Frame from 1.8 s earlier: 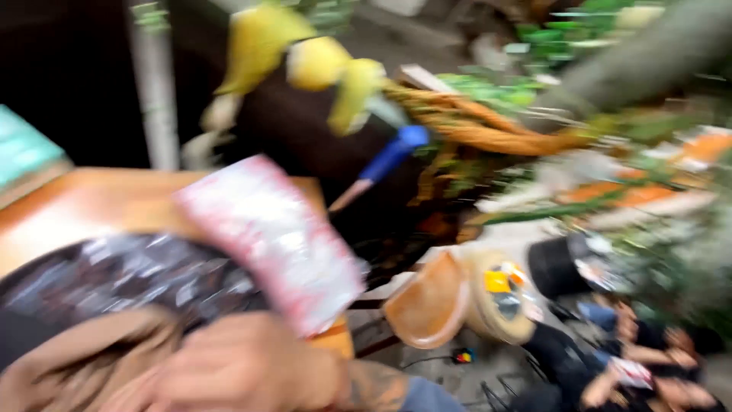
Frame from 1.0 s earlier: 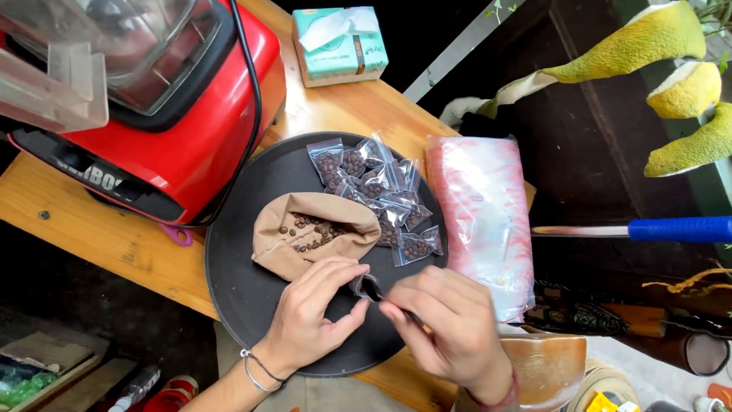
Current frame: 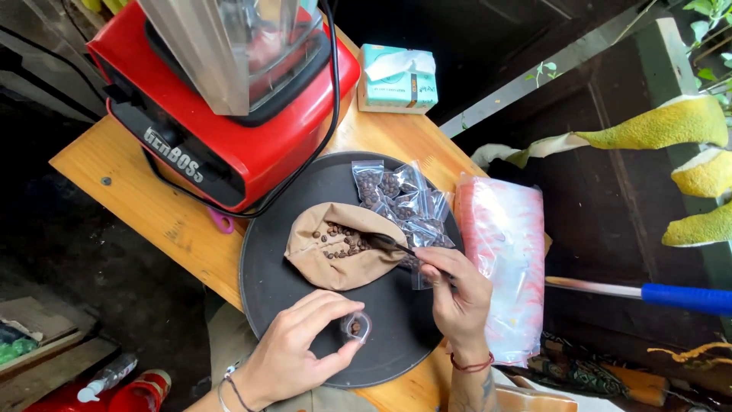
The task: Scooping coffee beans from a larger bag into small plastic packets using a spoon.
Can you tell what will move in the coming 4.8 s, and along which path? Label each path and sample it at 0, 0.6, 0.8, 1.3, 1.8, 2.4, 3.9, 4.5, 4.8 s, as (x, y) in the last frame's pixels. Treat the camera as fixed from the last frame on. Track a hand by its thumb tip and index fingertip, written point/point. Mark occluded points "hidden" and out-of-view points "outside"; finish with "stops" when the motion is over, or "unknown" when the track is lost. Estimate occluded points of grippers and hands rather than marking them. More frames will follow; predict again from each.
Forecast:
black plastic spoon: (403, 250) (384, 250) (372, 252) (381, 244) (402, 294) (378, 244) (390, 310) (369, 317) (373, 317)
small clear zip packet: (356, 326) (355, 331) (357, 331) (350, 319) (337, 302) (329, 306) (321, 305) (316, 314) (315, 314)
left hand: (360, 337)/(362, 310) (359, 342)/(365, 312) (360, 341)/(366, 313) (353, 329)/(353, 301) (339, 310)/(336, 285) (333, 312)/(329, 289) (333, 312)/(325, 286) (325, 315)/(321, 289) (326, 315)/(321, 289)
right hand: (428, 265)/(419, 255) (415, 251)/(403, 246) (401, 252)/(387, 248) (410, 240)/(396, 241) (432, 286)/(419, 290) (398, 261)/(393, 254) (410, 314)/(399, 313) (363, 325)/(361, 324) (364, 326)/(361, 324)

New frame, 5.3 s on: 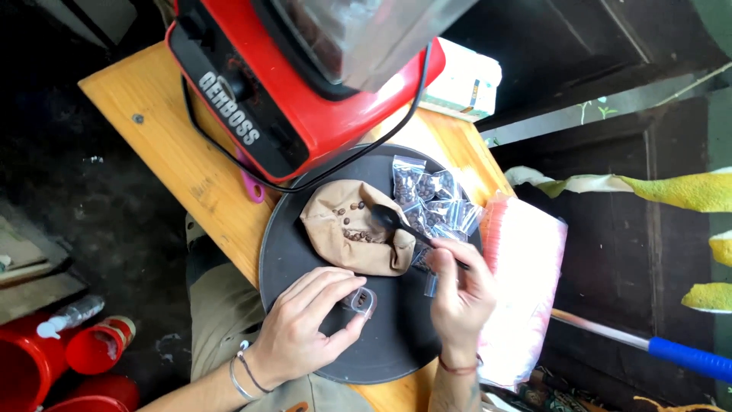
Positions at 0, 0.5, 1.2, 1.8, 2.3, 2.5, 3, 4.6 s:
black plastic spoon: (414, 232) (384, 230) stops
small clear zip packet: (359, 301) (363, 295) (372, 295) (398, 280) (399, 293) (405, 294) (400, 297) (413, 310)
left hand: (361, 308)/(362, 284) (372, 300)/(370, 275) (388, 302)/(381, 273) (422, 286)/(422, 259) (420, 278)/(422, 277) (428, 278)/(429, 280) (418, 277)/(416, 285) (426, 297)/(427, 304)
right hand: (444, 250)/(435, 246) (416, 242)/(409, 235) (422, 279)/(437, 257) (429, 276)/(424, 272) (428, 279)/(424, 279) (427, 282)/(427, 283) (427, 287)/(428, 289) (442, 308)/(443, 307)

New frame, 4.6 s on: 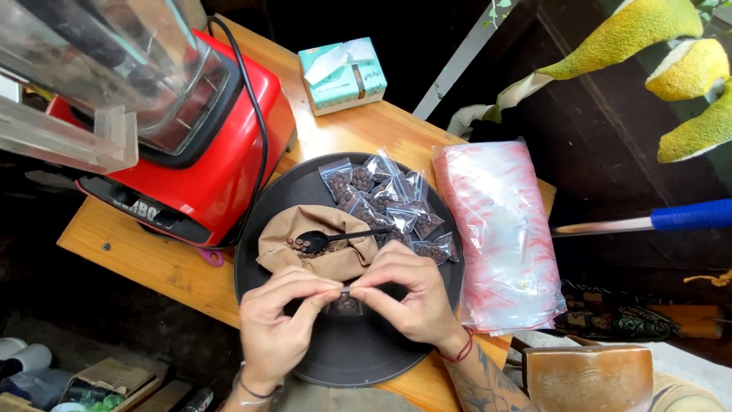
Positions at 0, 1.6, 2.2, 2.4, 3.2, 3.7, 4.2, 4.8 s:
small clear zip packet: (344, 302) hidden (389, 268) stops
small clear zip packet: hidden hidden (397, 290) (341, 301) (353, 290) stops
left hand: (335, 287)/(338, 294) (403, 263)/(407, 276) (360, 309)/(368, 292) (332, 286)/(358, 270) (349, 300)/(353, 268) (350, 302)/(352, 266) (349, 302)/(347, 265) (348, 299)/(349, 260)
right hand: (352, 290)/(355, 289) (518, 244)/(537, 245) (418, 303)/(413, 295) (360, 333)/(353, 326) (356, 297)/(345, 296) stops

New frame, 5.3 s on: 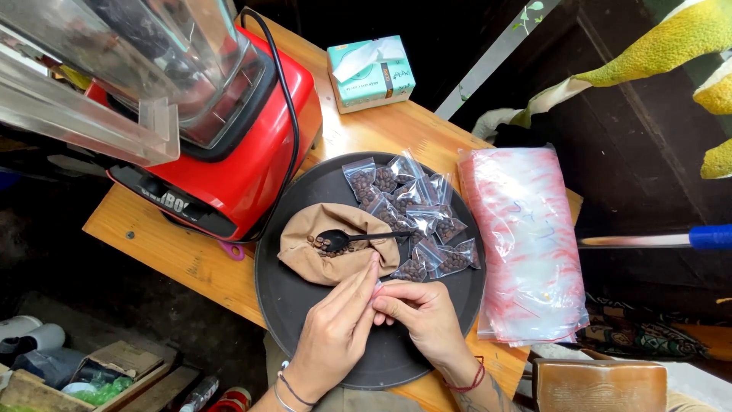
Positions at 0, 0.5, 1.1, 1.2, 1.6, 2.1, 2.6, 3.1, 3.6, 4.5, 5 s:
small clear zip packet: (377, 287) (377, 287) (378, 286) (378, 285) (379, 286) (379, 287) (394, 276) (405, 250) (401, 252) (370, 283) (377, 296)
left hand: (373, 300)/(377, 260) (373, 301)/(377, 260) (377, 301)/(378, 262) (376, 301)/(379, 262) (375, 301)/(378, 261) (373, 300)/(377, 261) (388, 308)/(389, 290) (392, 286)/(392, 275) (387, 271)/(373, 281) (382, 291)/(378, 263) (380, 293)/(383, 276)
right hand: (374, 301)/(368, 299) (374, 300)/(369, 298) (373, 304)/(370, 299) (373, 305)/(370, 297) (372, 305)/(369, 296) (372, 303)/(369, 300) (393, 295)/(392, 297) (396, 275)/(407, 290) (395, 272)/(409, 294) (380, 286)/(377, 282) (374, 294)/(370, 286)

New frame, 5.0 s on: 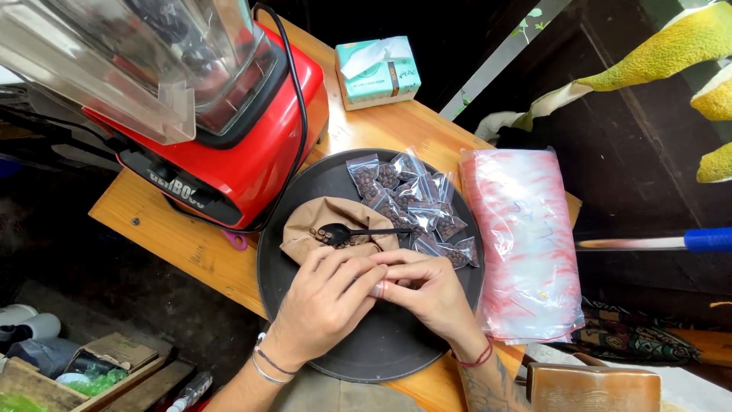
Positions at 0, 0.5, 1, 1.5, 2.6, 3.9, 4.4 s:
black plastic spoon: (363, 231) (363, 231) (354, 232) (378, 226) (387, 254) (361, 248) (378, 249)
small clear zip packet: (376, 288) (351, 287) (265, 278) (278, 260) (299, 303) (278, 286) (291, 278)
brown paper bag of coffee beans: (337, 228) (337, 228) (337, 228) (331, 237) (345, 246) (338, 247) (336, 249)
left hand: (379, 284)/(383, 268) (355, 285)/(349, 272) (288, 267)/(275, 261) (297, 246)/(279, 249) (319, 261)/(308, 272) (298, 260)/(286, 271) (310, 260)/(291, 259)
right hand: (373, 286)/(369, 278) (378, 279)/(376, 279) (392, 234)/(390, 221) (429, 232)/(416, 228) (426, 287)/(424, 275) (394, 246)/(385, 242) (425, 238)/(417, 236)

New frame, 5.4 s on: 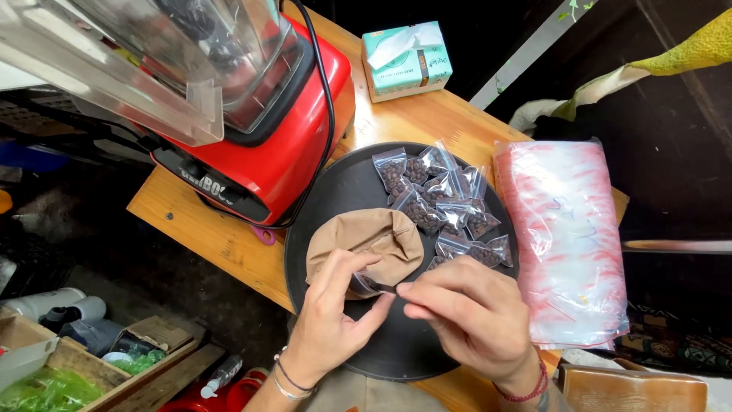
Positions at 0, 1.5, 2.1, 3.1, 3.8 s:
black plastic spoon: (389, 290) (387, 252) (392, 253) (368, 304) (402, 279)
small clear zip packet: (364, 284) (304, 302) (304, 297) (336, 299) (303, 277)
left hand: (392, 294)/(382, 260) (324, 287)/(317, 290) (321, 280)/(315, 275) (358, 283)/(345, 282) (325, 261)/(310, 260)
right hand: (411, 307)/(404, 287) (430, 240)/(415, 237) (430, 237)/(419, 238) (411, 326)/(401, 315) (450, 287)/(431, 292)

